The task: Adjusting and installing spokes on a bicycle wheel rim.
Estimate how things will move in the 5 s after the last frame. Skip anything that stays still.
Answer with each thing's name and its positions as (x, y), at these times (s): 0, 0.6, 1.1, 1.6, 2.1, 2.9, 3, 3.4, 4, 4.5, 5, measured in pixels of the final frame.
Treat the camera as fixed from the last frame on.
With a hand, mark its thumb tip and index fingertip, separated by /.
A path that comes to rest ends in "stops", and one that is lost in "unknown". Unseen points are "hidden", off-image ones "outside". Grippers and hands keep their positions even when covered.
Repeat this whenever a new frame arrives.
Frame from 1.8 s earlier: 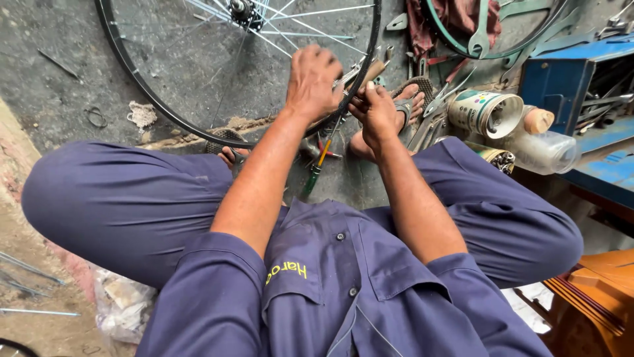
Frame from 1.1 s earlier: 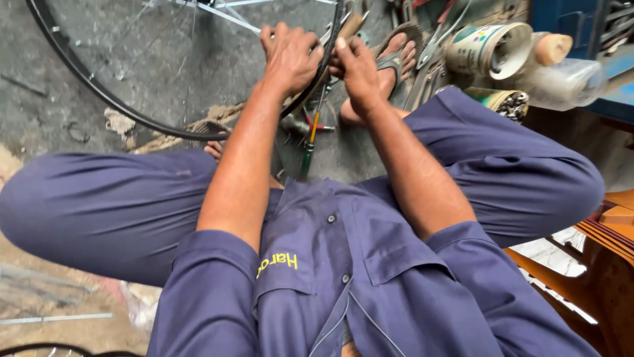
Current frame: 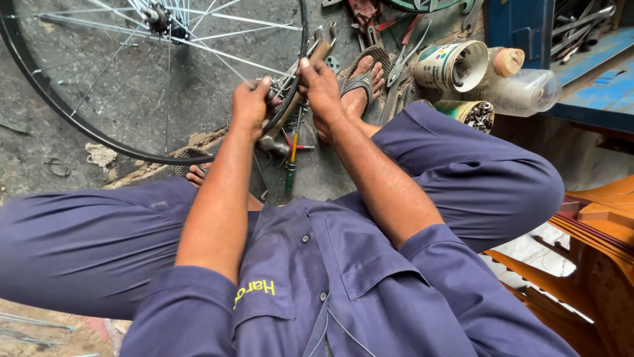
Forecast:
black bicycle wheel with spokes: (158, 40) (192, 69) (195, 79) (197, 81) (188, 68) (176, 51) (175, 52) (173, 53) (167, 39) (157, 18) (144, 13)
left hand: (268, 79)/(269, 83) (288, 72)/(283, 68) (288, 80)/(281, 75) (288, 79)/(284, 74) (293, 76)/(278, 71) (294, 74)/(274, 68) (289, 76)/(272, 65) (287, 75)/(271, 63) (291, 73)/(270, 61) (297, 69)/(273, 63) (195, 30)/(176, 26)
right hand: (302, 61)/(300, 72) (306, 92)/(307, 83) (304, 90)/(311, 79) (306, 89)/(315, 78) (300, 90)/(303, 78) (301, 88)/(303, 77) (301, 85)/(303, 76) (303, 84)/(304, 73) (305, 80)/(307, 63) (309, 76)/(307, 61) (292, 43)/(306, 24)

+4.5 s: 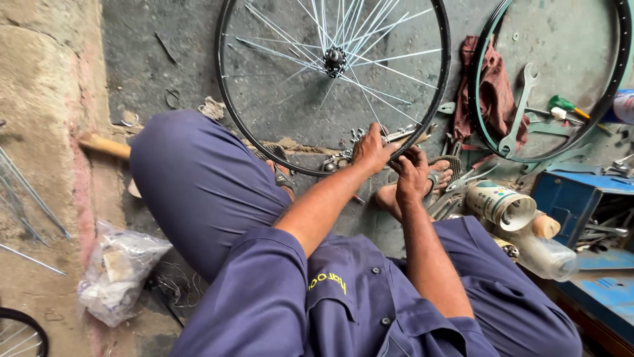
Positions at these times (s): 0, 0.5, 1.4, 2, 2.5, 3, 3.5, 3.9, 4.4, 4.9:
black bicycle wheel with spokes: (334, 61) (341, 56) (346, 54) (347, 54) (333, 55) (345, 53) (343, 56) (343, 54) (336, 51) (326, 50)
left hand: (397, 146)/(382, 132) (364, 84)/(352, 75) (333, 95)/(327, 93) (368, 111)/(353, 99) (373, 125)/(370, 117) (393, 107)/(389, 104) (388, 105)/(384, 100) (386, 100)/(382, 97) (390, 130)/(384, 131) (392, 119)/(382, 122)
right hand: (403, 156)/(407, 145) (415, 130)/(431, 124) (357, 72)/(346, 74) (380, 133)/(381, 130) (390, 135)/(392, 133) (415, 132)/(420, 127) (390, 146)/(387, 147) (412, 112)/(422, 98) (371, 136)/(377, 109) (345, 151)/(349, 132)

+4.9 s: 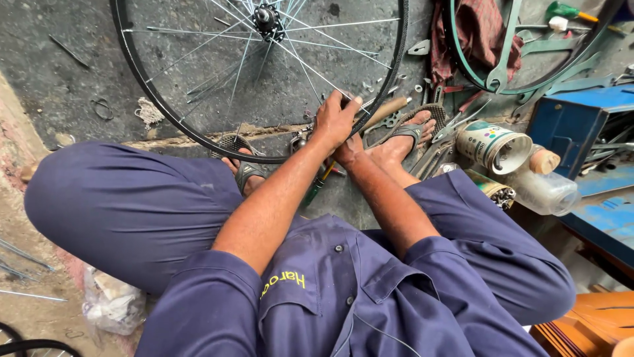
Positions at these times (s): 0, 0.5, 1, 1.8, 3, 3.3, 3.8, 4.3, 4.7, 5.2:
black bicycle wheel with spokes: (263, 35) (263, 46) (255, 50) (261, 59) (261, 67) (262, 67) (261, 68) (260, 72) (258, 66) (252, 8)
left hand: (361, 99)/(352, 102) (360, 94)/(353, 96) (355, 101)/(348, 101) (357, 95)/(346, 98) (352, 94)/(342, 99) (352, 94)/(342, 99) (352, 94)/(343, 98) (351, 94)/(342, 99) (355, 91)/(348, 96) (364, 93)/(357, 87)
right hand: (320, 134)/(321, 112) (352, 123)/(345, 117) (365, 123)/(367, 119) (370, 119)/(374, 117) (366, 115)/(370, 107) (368, 113)/(371, 105) (364, 112)/(366, 106) (360, 116)/(363, 106) (370, 111)/(373, 104) (366, 103)/(371, 96)

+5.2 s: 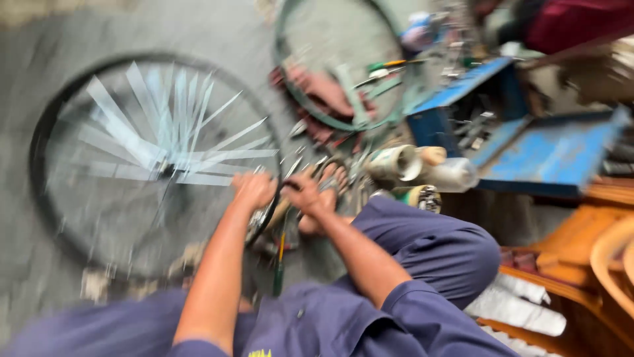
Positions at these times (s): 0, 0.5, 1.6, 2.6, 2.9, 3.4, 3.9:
black bicycle wheel with spokes: (160, 169) (169, 158) (162, 173) (180, 193) (180, 196) (185, 199) (184, 201)
left hand: (275, 185)/(269, 182) (276, 185)/(272, 181) (260, 192)/(265, 186) (254, 194)/(263, 189) (253, 194)/(269, 187) (260, 192)/(270, 191) (262, 197)/(271, 194)
right hand: (283, 191)/(284, 183) (295, 183)/(290, 179) (287, 181)/(287, 176) (284, 184)/(283, 178) (281, 189)/(279, 183) (279, 192)/(278, 184) (279, 195)/(279, 188)

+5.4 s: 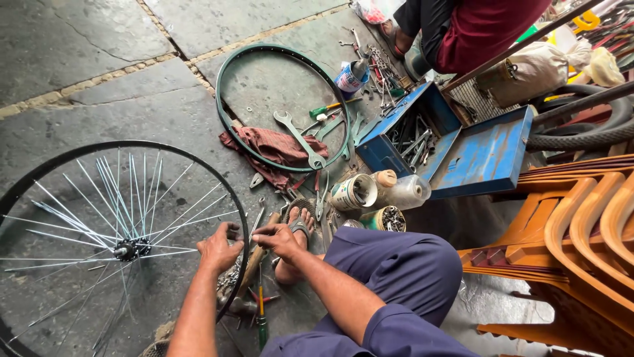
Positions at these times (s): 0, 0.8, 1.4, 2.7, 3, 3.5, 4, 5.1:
black bicycle wheel with spokes: (124, 250) (125, 249) (142, 245) (155, 253) (148, 264) (161, 266) (165, 270) (163, 272)
left hand: (241, 240)/(235, 229) (243, 239)/(237, 228) (249, 236)/(243, 228) (237, 251)/(232, 251) (237, 249)/(230, 248) (238, 241)/(230, 240) (238, 239)/(231, 239) (240, 241)/(225, 241)
right hand: (253, 237)/(251, 234) (255, 240)/(254, 238) (257, 254)/(253, 250) (254, 243)/(250, 241) (255, 245)/(254, 242) (252, 245)/(250, 238) stops

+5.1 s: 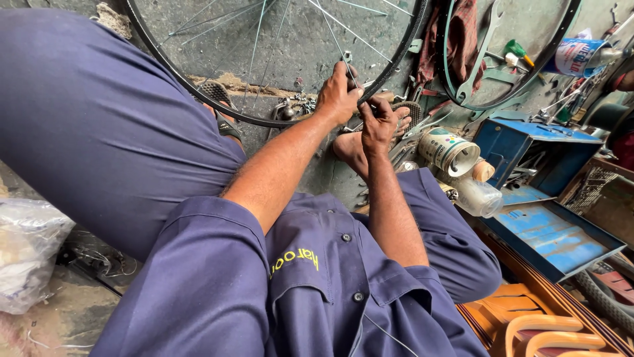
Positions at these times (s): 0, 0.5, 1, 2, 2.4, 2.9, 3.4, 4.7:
black bicycle wheel with spokes: (277, 26) (280, 27) (277, 24) outside outside outside outside outside
left hand: (361, 90)/(351, 74) (364, 91)/(352, 74) (363, 88)/(351, 69) (368, 91)/(355, 70) (358, 89)/(353, 73) (305, 80)/(302, 75) outside (320, 11)/outside
right hand: (361, 104)/(366, 97) (363, 104)/(368, 96) (375, 102)/(377, 95) (395, 101)/(394, 97) (370, 46)/(366, 44) (307, 10)/(299, 7) (311, 0)/outside (313, 54)/(311, 68)

